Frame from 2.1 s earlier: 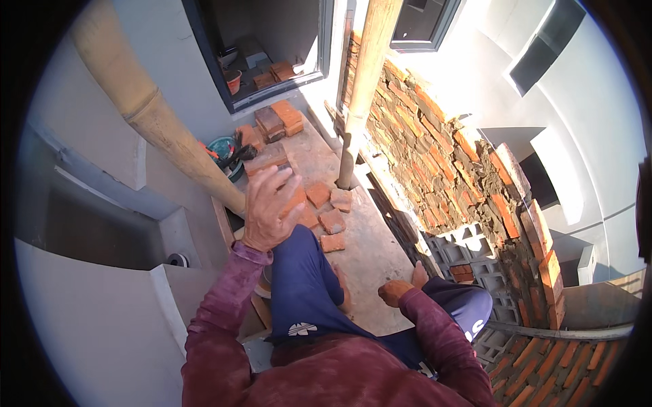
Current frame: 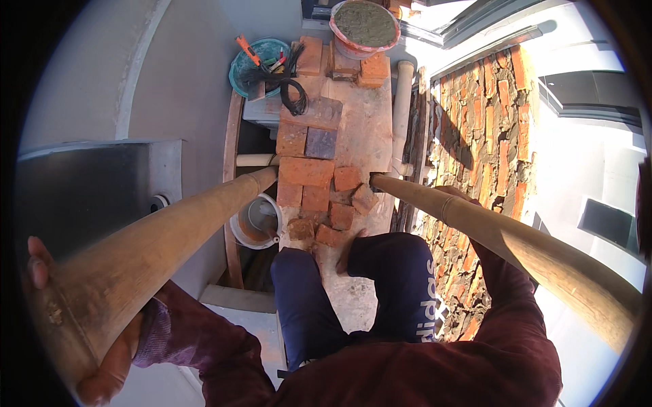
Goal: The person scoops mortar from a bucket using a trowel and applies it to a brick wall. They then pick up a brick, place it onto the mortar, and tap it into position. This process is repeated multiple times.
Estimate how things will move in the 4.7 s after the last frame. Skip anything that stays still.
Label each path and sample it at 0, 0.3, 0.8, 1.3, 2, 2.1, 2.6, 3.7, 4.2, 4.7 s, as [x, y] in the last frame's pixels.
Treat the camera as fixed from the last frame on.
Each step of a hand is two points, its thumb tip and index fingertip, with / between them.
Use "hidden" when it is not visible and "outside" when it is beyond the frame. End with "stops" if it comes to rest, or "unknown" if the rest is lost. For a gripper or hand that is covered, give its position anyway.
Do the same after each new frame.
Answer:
pink mortar bucket: [364, 27] [364, 27] [364, 27] [342, 29] [366, 55] [362, 79] [351, 144] [367, 271] [362, 262] [362, 261]
right hand: [425, 201]/[420, 200] [372, 288]/[369, 287] [355, 102]/[350, 106] [363, 21]/[366, 16] [371, 49]/[371, 51] [375, 67]/[377, 67] [354, 132]/[363, 123] [365, 284]/[368, 283] [360, 276]/[362, 274] [377, 321]/[375, 313]

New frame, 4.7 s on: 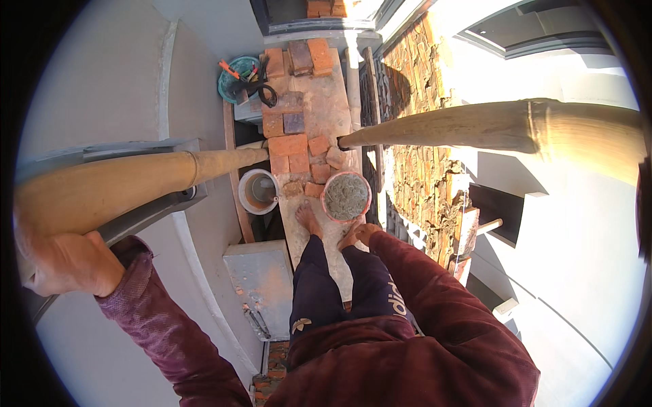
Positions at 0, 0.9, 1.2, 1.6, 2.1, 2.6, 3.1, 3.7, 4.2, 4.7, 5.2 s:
metal trowel with wooden handle: [266, 192] [266, 192] [266, 192] [266, 192] [266, 192] [266, 192] [267, 189] [311, 217] [371, 203] [364, 210] [356, 209]
right hand: [361, 237]/[360, 233] [382, 256]/[378, 252] [417, 244]/[411, 240] [422, 238]/[415, 237] [367, 251]/[363, 249] [288, 211]/[284, 206] [273, 199]/[274, 196] [341, 230]/[340, 228] [388, 228]/[392, 222] [362, 225]/[365, 224] [349, 223]/[353, 221]

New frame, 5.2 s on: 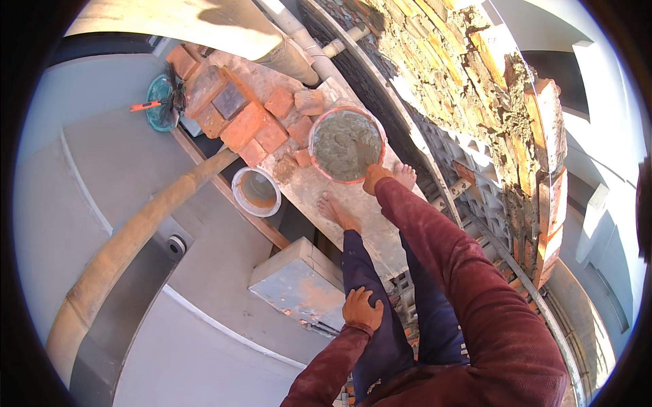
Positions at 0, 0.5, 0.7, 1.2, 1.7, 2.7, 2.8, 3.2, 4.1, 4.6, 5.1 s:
metal trowel with wooden handle: [370, 156] [359, 177] [363, 160] [386, 158] [362, 162] [390, 171] [413, 164] [553, 58] [532, 48] [515, 46] [529, 46]
left hand: [379, 301]/[371, 291] [372, 302]/[364, 293] [372, 301]/[364, 292] [371, 301]/[364, 292] [366, 304]/[360, 295] [361, 298]/[355, 289] [361, 294]/[355, 285] [364, 293]/[353, 282] unknown
right hand: [372, 179]/[376, 172] [376, 183]/[377, 197] [377, 181]/[389, 175] [392, 182]/[399, 172] [367, 180]/[370, 178] [402, 203]/[404, 196] [429, 205]/[430, 199] [554, 127]/[556, 122] [544, 82]/[546, 82] [525, 77]/[528, 84] [544, 78]/[546, 85]

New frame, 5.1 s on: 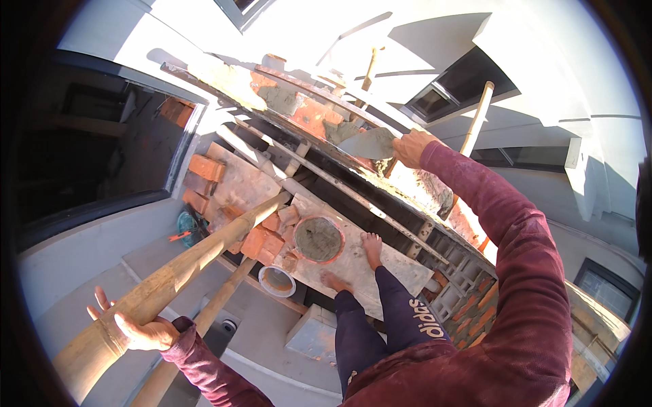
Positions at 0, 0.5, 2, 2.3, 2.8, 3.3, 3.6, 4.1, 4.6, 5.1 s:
metal trowel with wooden handle: [374, 144] [377, 139] [376, 154] [371, 168] [378, 181] [342, 168] [358, 180] [351, 244] [335, 235] [327, 247]
left hand: [113, 317]/[100, 295] [114, 315]/[94, 300] [114, 318]/[97, 296] [113, 318]/[97, 299] [108, 318]/[100, 292] [101, 318]/[91, 293] [109, 322]/[96, 294] [163, 338]/[136, 318] [364, 341]/[351, 330] [364, 338]/[356, 330]
right hand: [400, 153]/[409, 153] [403, 148]/[411, 147] [391, 157]/[391, 152] [401, 205]/[404, 195] [372, 208]/[379, 201] [343, 206]/[348, 206] [356, 216]/[358, 218] [367, 262]/[368, 254] [343, 245]/[343, 238] [346, 259]/[351, 250]

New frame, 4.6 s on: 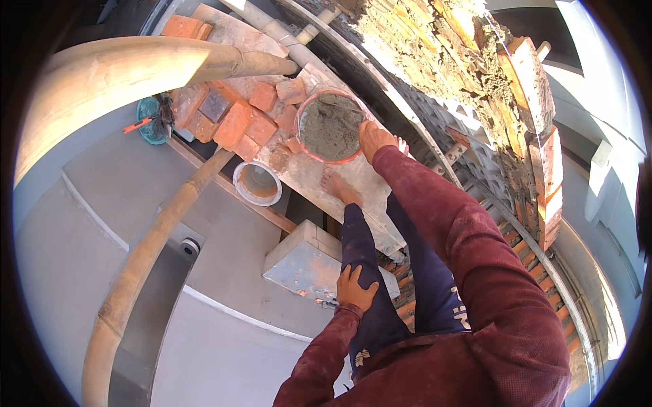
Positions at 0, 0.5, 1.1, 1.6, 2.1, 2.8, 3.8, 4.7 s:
metal trowel with wooden handle: [358, 126] [341, 142] [348, 149] [341, 142] [360, 148] [506, 30] [460, 75] [355, 134]
left hand: [376, 284]/[359, 267] [374, 279]/[363, 266] [376, 279]/[367, 267] [375, 281]/[367, 271] [367, 278]/[360, 267] [367, 264]/[360, 254] [359, 263]/[353, 254] [378, 279]/[368, 269]
right hand: [368, 143]/[369, 133] [366, 163]/[373, 153] [354, 171]/[360, 169] [349, 168]/[357, 166] [379, 182]/[384, 178] [516, 82]/[519, 66] [454, 120]/[454, 127] [365, 157]/[372, 150]

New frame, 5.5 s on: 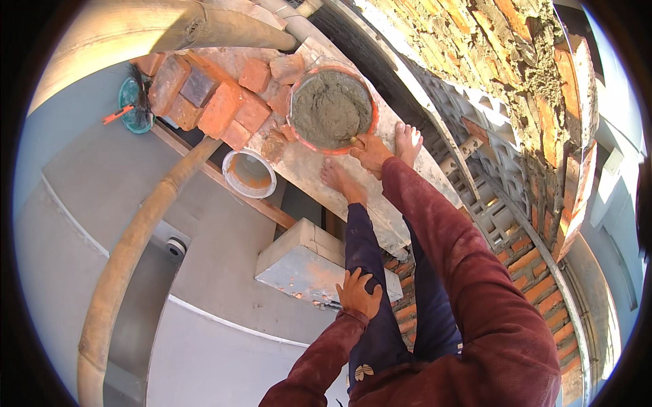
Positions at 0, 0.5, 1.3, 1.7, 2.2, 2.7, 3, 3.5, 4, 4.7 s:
metal trowel with wooden handle: [344, 128] [372, 137] hidden hidden hidden outside hidden [444, 76] [338, 160] [339, 135]
left hand: [378, 288]/[370, 277] [375, 282]/[367, 271] [374, 262]/[367, 250] [367, 266]/[359, 255] [368, 267]/[361, 256] [374, 264]/[366, 254] [382, 263]/[374, 251] [381, 278]/[373, 267] [383, 288]/[377, 278] unknown
right hand: [353, 153]/[361, 154] [401, 185]/[403, 173] unknown

